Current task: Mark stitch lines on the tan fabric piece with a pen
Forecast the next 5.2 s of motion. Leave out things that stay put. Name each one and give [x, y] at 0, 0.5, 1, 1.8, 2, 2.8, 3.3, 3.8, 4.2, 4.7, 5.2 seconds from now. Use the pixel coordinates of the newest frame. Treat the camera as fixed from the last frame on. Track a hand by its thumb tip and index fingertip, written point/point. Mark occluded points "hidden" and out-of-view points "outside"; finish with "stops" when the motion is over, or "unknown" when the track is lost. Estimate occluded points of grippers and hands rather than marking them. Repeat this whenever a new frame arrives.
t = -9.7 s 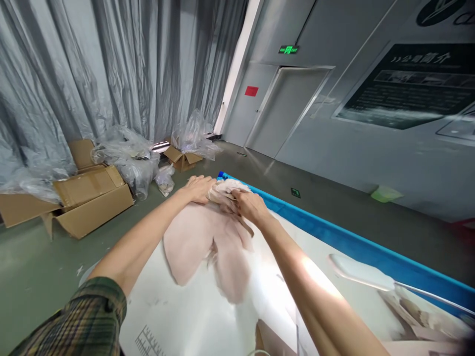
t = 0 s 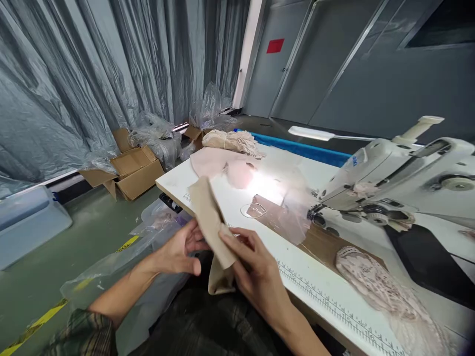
tan fabric piece: [214, 232] [231, 238] [275, 255] [322, 325] [341, 328] [336, 317] [330, 313] [338, 315] [333, 316] [321, 314] [321, 314]
pen: hidden hidden hidden hidden hidden hidden hidden hidden [393, 297] [432, 350] [436, 352]
left hand: [204, 265]/[218, 225] [218, 220]/[208, 203] [265, 243]/[254, 219] [257, 272]/[290, 274] [319, 329]/[367, 335] [348, 328]/[365, 312] [343, 331]/[335, 279] [351, 343]/[326, 278] [343, 336]/[330, 286] [304, 295]/[313, 275] [306, 294]/[312, 273]
right hand: [231, 251]/[215, 237] [256, 242]/[241, 237] [314, 265]/[304, 267] [400, 323]/[363, 299] [420, 325]/[381, 301] outside outside unknown

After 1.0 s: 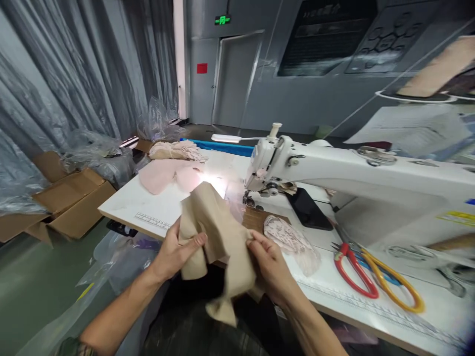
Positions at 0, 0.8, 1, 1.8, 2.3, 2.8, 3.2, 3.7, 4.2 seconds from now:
tan fabric piece: [217, 242] [257, 283] [266, 279] [265, 272] [263, 270] [267, 270] [263, 272] [256, 275] [256, 275]
pen: hidden hidden hidden hidden hidden [437, 264] [282, 241] [306, 265] [307, 266]
left hand: [205, 235]/[199, 217] [208, 264]/[226, 254] [256, 288]/[278, 275] [272, 276]/[280, 259] [271, 280]/[261, 243] [276, 286]/[257, 245] [270, 284]/[259, 250] [244, 265]/[248, 246] [245, 264]/[247, 245]
right hand: [242, 239]/[238, 243] [293, 257]/[275, 250] [299, 253]/[282, 246] [380, 255]/[369, 258] [375, 251]/[369, 243] outside/[384, 259] [289, 226]/[257, 231] [265, 246]/[259, 255] [269, 248]/[266, 262]

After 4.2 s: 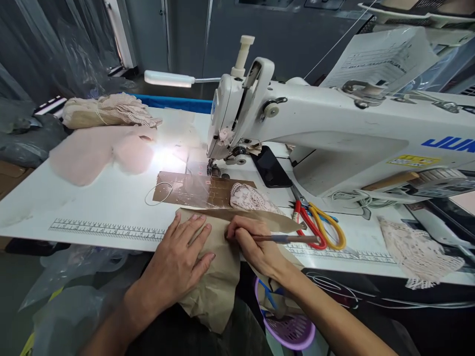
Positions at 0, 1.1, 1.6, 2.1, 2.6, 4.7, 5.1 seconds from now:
tan fabric piece: [223, 259] [223, 261] [232, 257] [230, 253] [241, 249] [177, 239] [191, 231]
pen: [275, 238] [282, 239] [334, 197] hidden hidden hidden hidden
pale pink lace piece: [251, 199] [251, 199] [251, 199] [249, 202] [313, 172] [220, 271] [222, 248]
left hand: [211, 250]/[212, 226] [211, 251]/[212, 228] [214, 255]/[215, 232] [223, 259]/[214, 233] [235, 245]/[223, 219] [168, 217]/[198, 192] [193, 198]/[211, 183]
right hand: [235, 226]/[233, 241] [245, 222]/[242, 237] [327, 190]/[320, 186] [263, 200]/[261, 203] [413, 113]/[350, 149] [237, 216]/[237, 175] [223, 184]/[226, 170]

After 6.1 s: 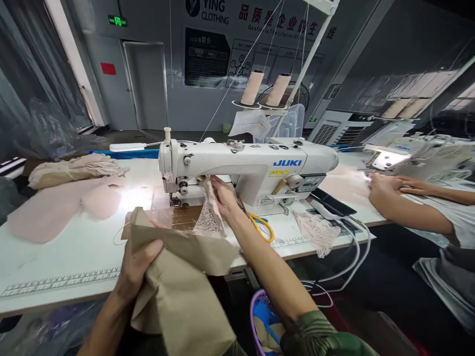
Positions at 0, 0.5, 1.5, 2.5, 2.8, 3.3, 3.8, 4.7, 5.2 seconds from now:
tan fabric piece: [178, 272] [191, 251] [198, 278] [190, 280] [187, 278] [188, 280] stops
pen: hidden hidden [192, 223] [206, 239] [207, 240] [207, 241] [207, 239] stops
left hand: [160, 234]/[159, 222] [178, 239]/[143, 216] [206, 294]/[190, 262] [179, 274]/[176, 260] [177, 272]/[176, 258] [178, 274]/[175, 261] stops
right hand: [204, 177]/[202, 173] [235, 198]/[234, 196] [173, 228]/[172, 235] [181, 244]/[182, 257] [183, 237]/[183, 249] [182, 241]/[183, 253] [184, 240]/[186, 252] [188, 238]/[189, 250] [188, 238]/[188, 251]

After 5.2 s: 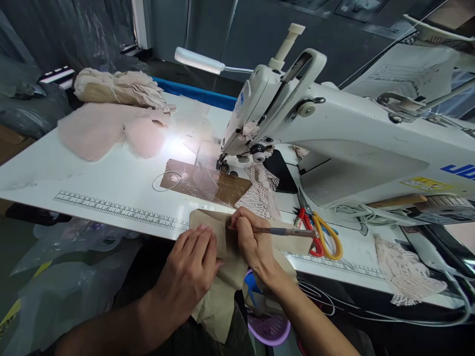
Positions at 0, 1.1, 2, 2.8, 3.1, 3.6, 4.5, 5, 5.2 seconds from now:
tan fabric piece: [229, 266] [231, 262] [238, 261] [239, 258] [240, 259] stops
pen: [273, 230] [284, 232] [292, 239] [300, 244] [296, 235] [299, 236] [309, 239] stops
left hand: [219, 252]/[217, 235] [221, 253]/[216, 236] [232, 262]/[243, 239] stops
right hand: [239, 218]/[236, 232] [245, 212]/[240, 222] [255, 222]/[247, 231] [261, 221]/[256, 234] [260, 221]/[255, 234] [265, 219]/[263, 233] [273, 221]/[268, 233] stops

